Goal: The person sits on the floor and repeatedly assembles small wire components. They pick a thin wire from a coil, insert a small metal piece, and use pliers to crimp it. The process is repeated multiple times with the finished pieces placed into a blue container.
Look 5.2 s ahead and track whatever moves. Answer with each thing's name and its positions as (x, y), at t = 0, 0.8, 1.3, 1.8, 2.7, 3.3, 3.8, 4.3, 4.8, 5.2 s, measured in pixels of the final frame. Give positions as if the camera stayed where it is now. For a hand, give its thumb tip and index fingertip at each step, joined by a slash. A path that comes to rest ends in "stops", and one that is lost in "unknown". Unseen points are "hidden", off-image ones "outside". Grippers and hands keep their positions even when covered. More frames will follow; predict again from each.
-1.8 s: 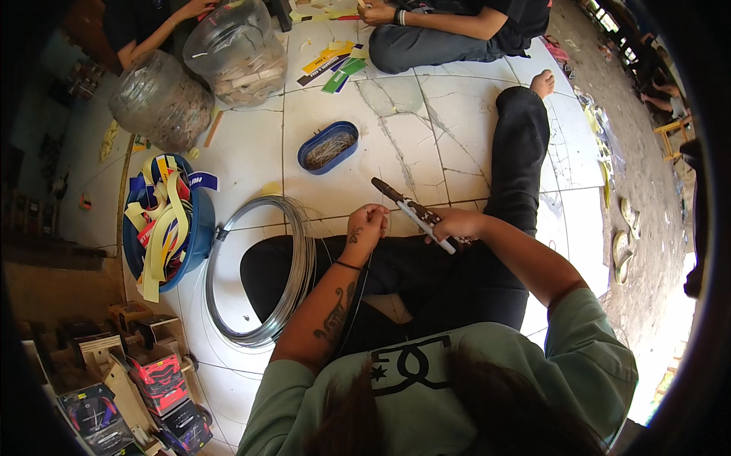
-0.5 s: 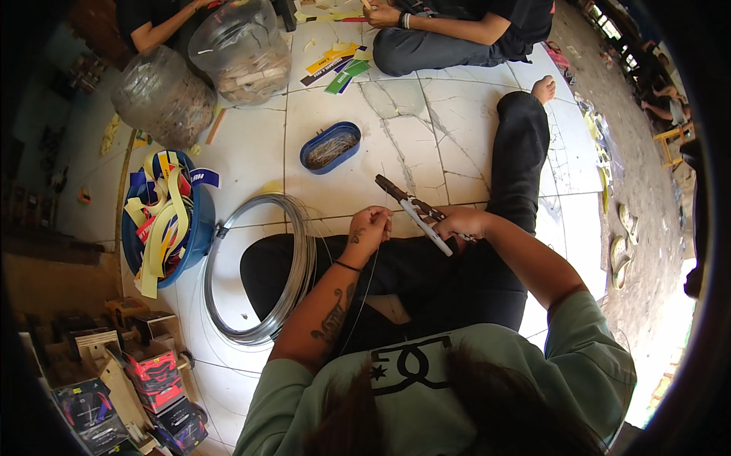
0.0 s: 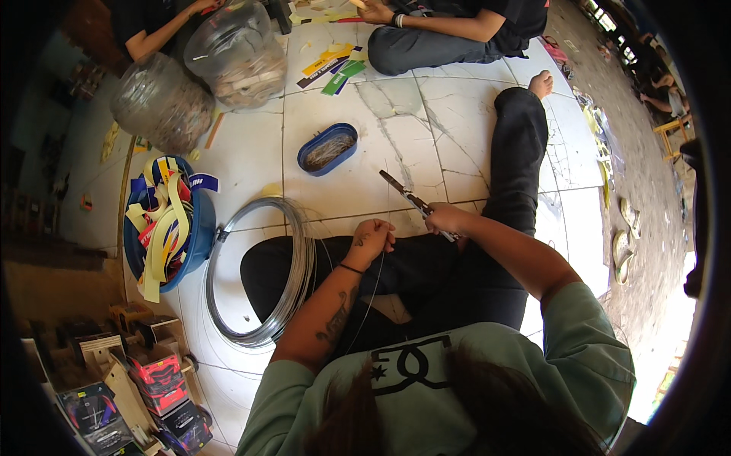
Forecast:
metal cutting pliers with white handle: (415, 201) (386, 199) stops
thin wire strand from the coil: (387, 237) (360, 218) (370, 220) (372, 218) (375, 211) (382, 211) stops
left hand: (386, 222)/(392, 228) (356, 204)/(364, 207) (367, 205)/(375, 210) (369, 203)/(378, 208) (370, 199)/(379, 203) (376, 197)/(386, 201) stops
right hand: (428, 226)/(430, 226) (402, 219)/(411, 195) (448, 122)/(467, 110) (388, 167)/(401, 145) (411, 172)/(412, 157) (410, 174)/(409, 166) (403, 170)/(401, 162) (413, 175)/(413, 165) (409, 171)/(411, 167) (401, 165)/(402, 164)

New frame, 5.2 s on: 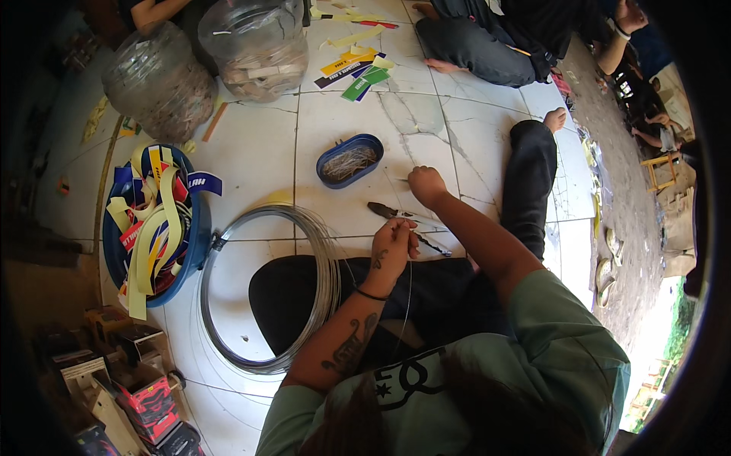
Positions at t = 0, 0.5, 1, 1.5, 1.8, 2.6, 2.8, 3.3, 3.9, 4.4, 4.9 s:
metal cutting pliers with white handle: (409, 221) (409, 221) (409, 221) (409, 221) (409, 221) (409, 221) (407, 221) (464, 223) (471, 254) (469, 253) (455, 254)
thin wire strand from the coil: (409, 234) (412, 238) (418, 239) (419, 239) (418, 241) (412, 239) (407, 238) (404, 246) (429, 251) stops
bunch of short cut wire pieces: (407, 180) (416, 175) (357, 149) hidden hidden hidden hidden hidden hidden hidden hidden
left hand: (407, 222)/(415, 228) (407, 226)/(416, 232) (414, 226)/(422, 234) (416, 228)/(423, 234) (415, 230)/(422, 236) (410, 228)/(418, 232) (406, 228)/(413, 227) (404, 242)/(415, 241) (431, 254)/(438, 251) (429, 254)/(436, 255) (431, 250)/(435, 248)
right hand: (417, 184)/(417, 183) (419, 184)/(424, 176) (375, 157)/(371, 149) (403, 144)/(401, 140) (430, 186)/(436, 179) (421, 224)/(422, 192) (427, 252)/(422, 216) (461, 256)/(454, 234) (474, 298)/(461, 273) (474, 293)/(461, 276) (456, 286)/(445, 279)

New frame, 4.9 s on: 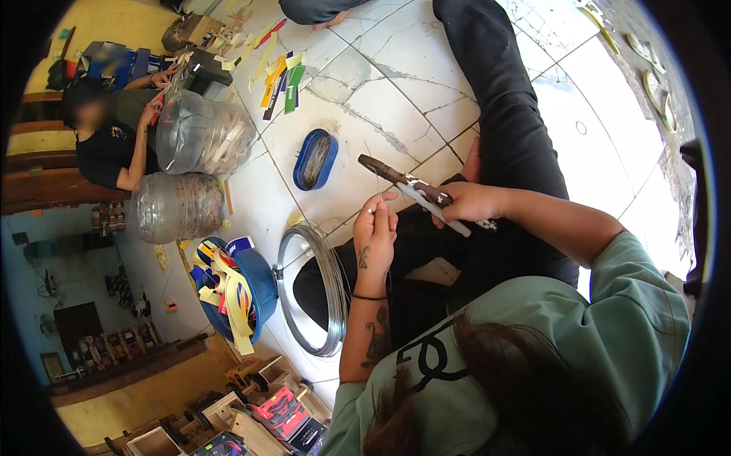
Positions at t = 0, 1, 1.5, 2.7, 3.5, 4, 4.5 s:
metal cutting pliers with white handle: (416, 189) (412, 179) (406, 185) (404, 159) (399, 187) (406, 172) (408, 162)
thin wire strand from the coil: (384, 204) (388, 219) (382, 216) (387, 211) (376, 205) (398, 211) (386, 214)
left hand: (383, 202)/(394, 195) (385, 212)/(394, 214) (382, 209)/(394, 210) (381, 204)/(392, 204) (375, 199)/(386, 200) (393, 206)/(403, 211) (379, 207)/(388, 207)
right hand: (442, 217)/(434, 211) (429, 195)/(428, 196) (439, 201)/(424, 197) (421, 173)/(418, 176) (434, 200)/(428, 198) (427, 185)/(435, 183) (422, 178)/(426, 179)

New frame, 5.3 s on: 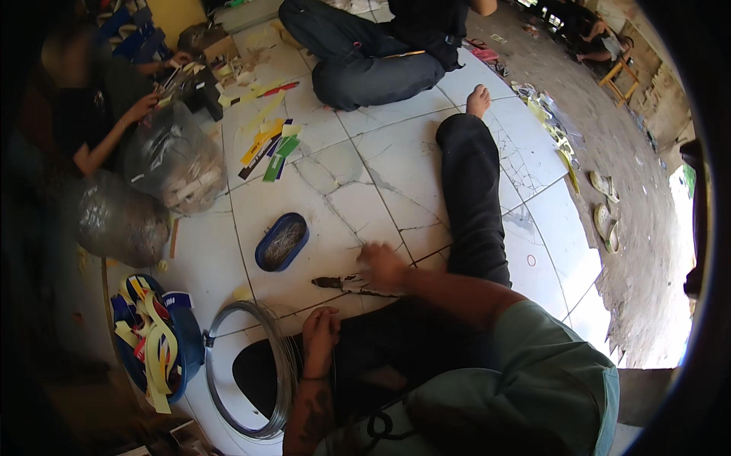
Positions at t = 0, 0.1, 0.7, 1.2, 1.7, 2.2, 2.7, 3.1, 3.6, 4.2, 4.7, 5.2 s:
metal cutting pliers with white handle: (352, 284) (352, 284) (352, 284) (352, 284) (352, 284) (352, 284) (352, 284) (352, 284) (359, 272) (380, 295) (379, 296) (383, 278)
thin wire strand from the coil: (332, 321) (339, 321) (342, 318) (344, 314) (343, 310) (343, 308) (349, 305) (346, 304) (328, 310) (343, 310) (350, 309) (353, 306)
left hand: (327, 310)/(338, 312) (334, 310)/(344, 313) (339, 310)/(349, 311) (341, 306)/(351, 308) (338, 304)/(349, 305) (338, 303)/(350, 303) (345, 300)/(357, 302) (342, 299)/(355, 301) (323, 303)/(335, 302) (342, 303)/(356, 304) (349, 304)/(360, 305) (352, 301)/(362, 303)
right hand: (368, 270)/(365, 254) (387, 226)/(385, 213) (371, 211)/(369, 207) (372, 233)/(364, 222) (367, 233)/(368, 231) (366, 239)/(368, 238) (304, 224)/(302, 220) (343, 248)/(338, 224) (390, 280)/(378, 262) (416, 330)/(393, 313) (415, 329)/(394, 312) (394, 301)/(395, 298)

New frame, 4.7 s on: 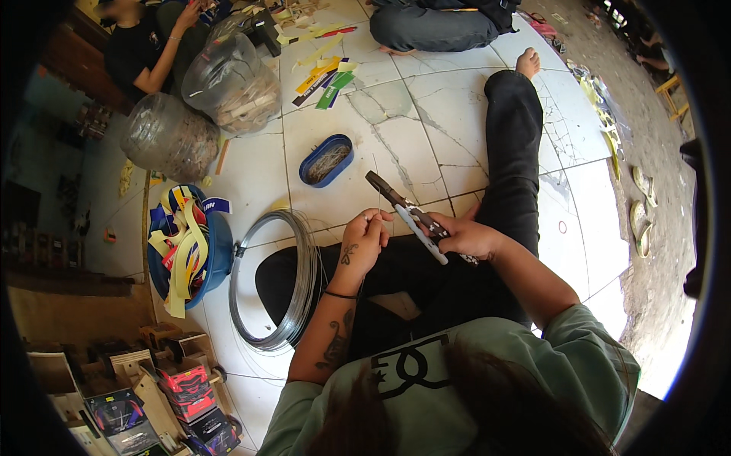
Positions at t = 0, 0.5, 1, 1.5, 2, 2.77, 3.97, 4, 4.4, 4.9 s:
metal cutting pliers with white handle: (409, 211) (416, 201) (412, 207) (413, 208) (411, 211) (416, 201) (416, 195) (416, 196) (418, 197) (420, 203)
left hand: (380, 214)/(390, 219) (384, 217)/(392, 222) (382, 231)/(386, 238) (378, 220)/(386, 227) (380, 219)/(386, 224) (380, 227)/(384, 235) (384, 226)/(386, 234) (385, 226)/(386, 233) (384, 226)/(386, 233) (378, 221)/(383, 215)
right hand: (439, 253)/(421, 234) (424, 227)/(425, 226) (416, 223)/(421, 227) (433, 230)/(424, 225) (429, 233)/(423, 234) (423, 218)/(426, 221) (420, 209)/(427, 215) (420, 209)/(426, 215) (425, 212)/(427, 217) (437, 229)/(425, 223)

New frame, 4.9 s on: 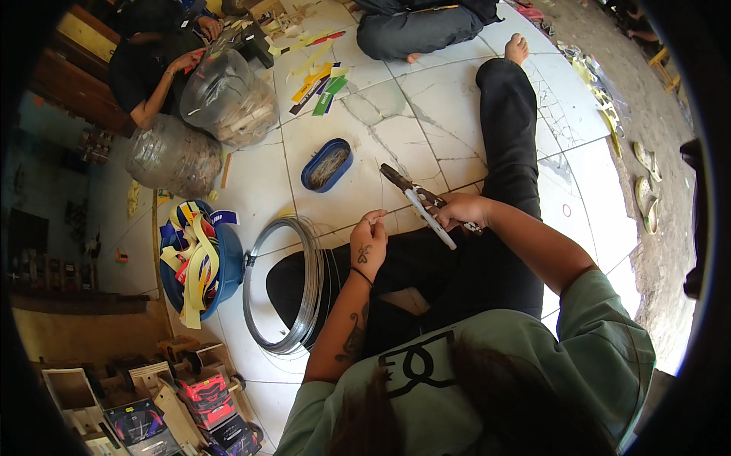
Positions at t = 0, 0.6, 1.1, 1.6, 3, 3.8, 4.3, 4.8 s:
metal cutting pliers with white handle: (419, 198) (416, 201) (414, 210) (416, 203) (408, 215) (398, 225) (405, 219) (392, 233)
thin wire strand from the coil: (379, 220) (381, 219) (386, 224) (375, 217) (371, 219) (372, 223) (360, 223) (353, 231)
left hand: (380, 220)/(385, 214) (382, 218)/(386, 211) (386, 224)/(389, 222) (377, 213)/(381, 213) (368, 212)/(376, 217) (370, 217)/(378, 223) (359, 226)/(367, 221) (351, 226)/(358, 229)
right hand: (439, 223)/(427, 218) (433, 221)/(430, 225) (425, 225)/(431, 230) (434, 226)/(423, 223) (426, 238)/(418, 233) (410, 244)/(411, 238) (428, 247)/(408, 235) (420, 265)/(401, 249)

